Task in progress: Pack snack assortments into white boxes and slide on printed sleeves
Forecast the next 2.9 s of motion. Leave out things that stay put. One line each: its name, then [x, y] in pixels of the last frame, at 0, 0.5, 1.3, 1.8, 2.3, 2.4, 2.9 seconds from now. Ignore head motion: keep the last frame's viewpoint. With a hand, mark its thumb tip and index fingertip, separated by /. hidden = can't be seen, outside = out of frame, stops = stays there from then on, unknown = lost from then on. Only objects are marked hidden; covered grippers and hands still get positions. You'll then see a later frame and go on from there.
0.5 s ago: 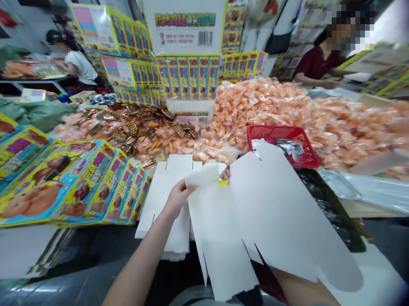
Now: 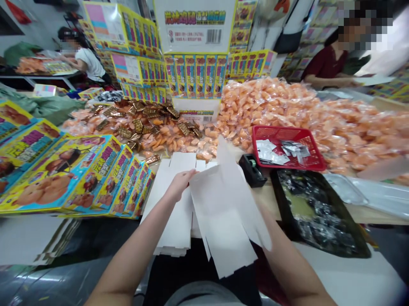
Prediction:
folding printed box with white inside: [225, 208] [235, 197] [231, 187] [224, 192] [221, 184] stops
left hand: [196, 171]/[199, 176] [202, 181]/[198, 178] [200, 224]/[206, 217] [201, 242]/[207, 214] [198, 208]/[199, 202] [198, 204]/[195, 195] [201, 208]/[199, 212]

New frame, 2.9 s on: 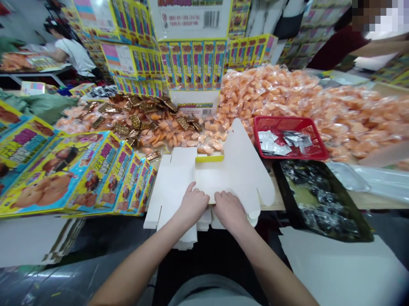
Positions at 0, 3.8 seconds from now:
folding printed box with white inside: [222, 177] [197, 175]
left hand: [206, 203]/[205, 206] [255, 268]/[260, 265]

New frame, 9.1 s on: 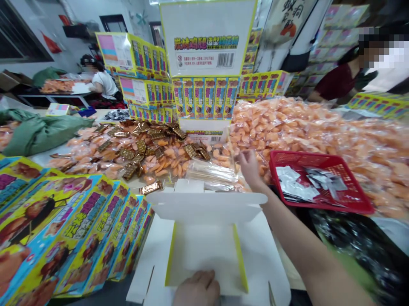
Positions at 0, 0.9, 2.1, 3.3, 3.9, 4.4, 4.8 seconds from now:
clear packet of wooden skewers: [220, 167] [197, 248] [228, 257] stops
small foil tray: hidden hidden [406, 233] outside outside [287, 299] [211, 258]
right hand: [241, 152]/[239, 152] [213, 295]/[212, 275] [401, 243]/outside outside/[407, 250] outside [363, 266]/[352, 251] [367, 251]/[380, 267]

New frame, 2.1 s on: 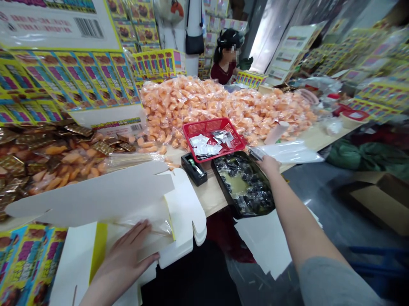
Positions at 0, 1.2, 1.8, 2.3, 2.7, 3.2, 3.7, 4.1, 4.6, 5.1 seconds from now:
small foil tray: [257, 154] [258, 154] [273, 138] [187, 224] [128, 234] [125, 234] [128, 232] [124, 232] [125, 229] [126, 232]
black round item in clear wrapper: hidden hidden hidden hidden [252, 177] [174, 211] [162, 231] stops
small seasoning sachets: hidden hidden hidden hidden hidden hidden hidden [203, 151] [218, 139] [228, 139]
left hand: [155, 253]/[150, 226] [155, 252]/[153, 226] [151, 254]/[149, 225] [187, 253]/[192, 252] [137, 262]/[147, 252] [146, 264]/[142, 247] [140, 264]/[142, 246] [141, 262]/[142, 239] [152, 253]/[150, 235] [143, 257]/[138, 233]
right hand: [256, 160]/[260, 161] [259, 160]/[259, 162] [261, 151]/[259, 151] [236, 181]/[233, 176] [243, 172]/[248, 177] [176, 206]/[177, 202] [169, 221]/[165, 218] [204, 152]/[204, 153] [214, 143]/[215, 142] [213, 149]/[213, 145]

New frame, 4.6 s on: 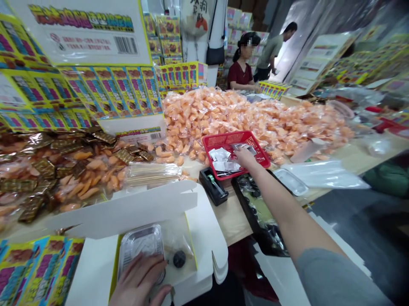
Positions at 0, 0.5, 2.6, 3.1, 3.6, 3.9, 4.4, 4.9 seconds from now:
small seasoning sachets: [239, 153] [257, 158] [175, 236] [175, 236] [175, 236] [175, 236] [175, 236] hidden
snack bag with gold packet: hidden hidden hidden hidden [96, 156] outside [142, 265] [140, 259]
clear bag of orange snacks: hidden hidden hidden [178, 148] [189, 148] [246, 208] [190, 257] [185, 246]
left hand: [169, 289]/[167, 265] [159, 293]/[154, 260] unknown
right hand: [236, 157]/[236, 156] [241, 168]/[239, 163] [169, 158]/[168, 159] [179, 155]/[173, 153] [186, 138]/[186, 144] [249, 205]/[238, 205] [187, 267]/[180, 265] [178, 246]/[168, 240]

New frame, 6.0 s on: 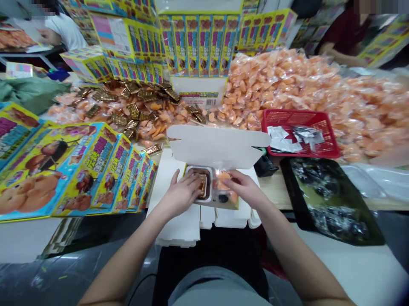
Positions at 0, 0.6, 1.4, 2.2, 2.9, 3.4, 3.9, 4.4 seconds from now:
folding printed box with white inside: [212, 172] [213, 171] [213, 169] [211, 188] [209, 186] [208, 221] [206, 179] [206, 174]
snack bag with gold packet: [200, 184] [205, 178] [200, 186] [200, 186] [200, 186] hidden hidden hidden
left hand: [200, 188]/[206, 178] [211, 185]/[214, 183] [181, 154]/[174, 149] [185, 174]/[189, 168] [184, 180]/[188, 170] [176, 228]/[184, 207] [192, 176]/[187, 163] [188, 174]/[178, 158]
right hand: [222, 180]/[218, 178] [235, 176]/[228, 170] [256, 159]/[259, 150] [234, 208]/[235, 203] [243, 171]/[236, 161] [234, 237]/[233, 214] [248, 159]/[240, 150] [236, 159]/[234, 159]

